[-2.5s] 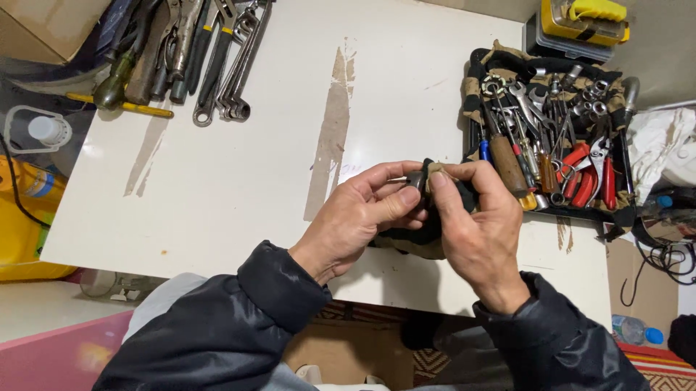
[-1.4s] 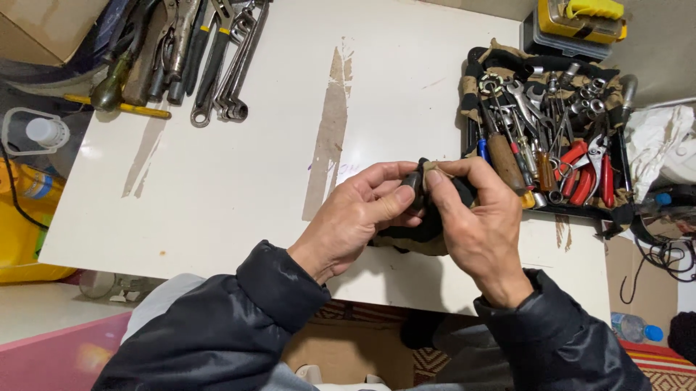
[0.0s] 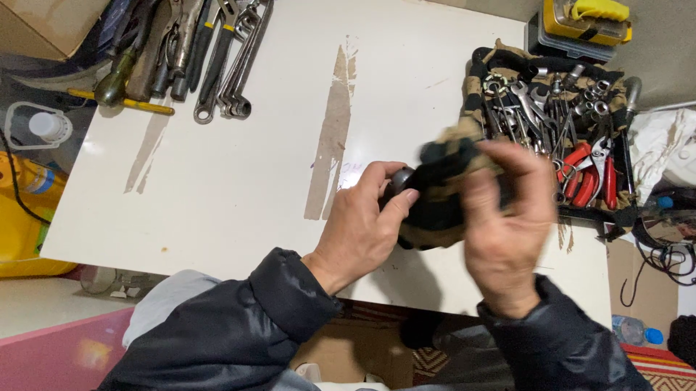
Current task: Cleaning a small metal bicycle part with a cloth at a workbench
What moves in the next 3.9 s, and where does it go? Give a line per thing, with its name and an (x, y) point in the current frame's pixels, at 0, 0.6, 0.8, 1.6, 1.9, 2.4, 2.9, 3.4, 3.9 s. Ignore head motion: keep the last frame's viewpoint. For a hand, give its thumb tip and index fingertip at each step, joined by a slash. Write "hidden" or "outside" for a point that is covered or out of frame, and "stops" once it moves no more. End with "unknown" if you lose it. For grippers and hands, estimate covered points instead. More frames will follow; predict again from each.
small dark metal ring part: (398, 182) (409, 191) (395, 196) (420, 187) (406, 191) (389, 178) (357, 169) (388, 191) hidden
black and tan cloth: (444, 190) (421, 212) (406, 191) (429, 215) (418, 211) (387, 207) (393, 181) (380, 192) (427, 198)
left hand: (411, 194)/(407, 176) (405, 195)/(416, 187) (392, 194)/(403, 190) (426, 192)/(426, 174) (417, 191)/(414, 177) (395, 183)/(393, 165) (364, 177)/(364, 162) (382, 203)/(397, 184) (411, 203)/(414, 206)
right hand: (477, 169)/(489, 148) (435, 171)/(414, 178) (425, 164)/(402, 161) (446, 157)/(424, 163) (439, 166)/(416, 160) (392, 201)/(423, 153) (412, 170)/(422, 178) (404, 176)/(403, 169) (417, 184)/(423, 159)

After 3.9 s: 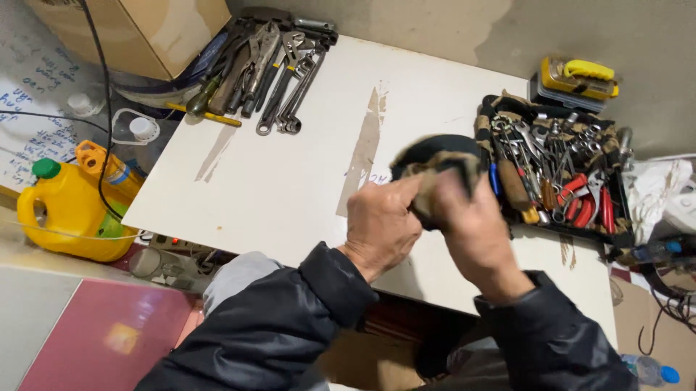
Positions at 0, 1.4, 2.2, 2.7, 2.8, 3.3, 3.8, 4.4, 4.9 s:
small dark metal ring part: hidden hidden hidden (410, 202) (411, 203) (419, 202) (425, 204) (424, 206) (423, 191)
black and tan cloth: (437, 174) (436, 184) (435, 189) (433, 200) (436, 201) (438, 202) (438, 214) (448, 202) (452, 198)
left hand: (424, 193)/(426, 196) (420, 192)/(430, 185) (420, 199)/(426, 186) (425, 206)/(430, 193) (426, 207)/(430, 193) (424, 208)/(428, 193) (433, 211)/(434, 193) (427, 211)/(431, 192) (430, 199)/(426, 192)
right hand: (430, 175)/(434, 161) (430, 176)/(418, 210) (435, 175)/(423, 194) (429, 174)/(410, 191) (430, 171)/(413, 191) (442, 169)/(429, 197) (445, 179)/(425, 205) (446, 185)/(433, 202) (464, 171)/(441, 187)

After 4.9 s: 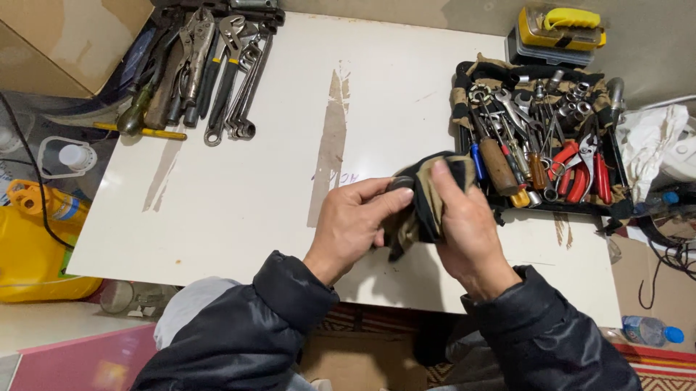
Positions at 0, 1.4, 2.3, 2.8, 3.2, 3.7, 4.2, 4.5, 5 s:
small dark metal ring part: (400, 186) hidden hidden hidden hidden hidden hidden (397, 208) hidden
black and tan cloth: (428, 200) (418, 194) (416, 203) (421, 202) (401, 197) (412, 191) (413, 199) (434, 189) (405, 202)
left hand: (408, 195)/(404, 185) (398, 184)/(409, 202) (395, 189)/(402, 213) (399, 194)/(402, 216) (384, 182)/(396, 196) (392, 181)/(395, 203) (392, 185)/(396, 202) (398, 189)/(399, 208) (395, 189)/(388, 200)
right hand: (443, 159)/(419, 180) (397, 199)/(401, 175) (407, 217)/(402, 187) (400, 209)/(408, 195) (382, 221)/(392, 179) (388, 207)/(400, 171) (389, 212)/(395, 182) (415, 181)/(428, 197) (396, 210)/(390, 177)

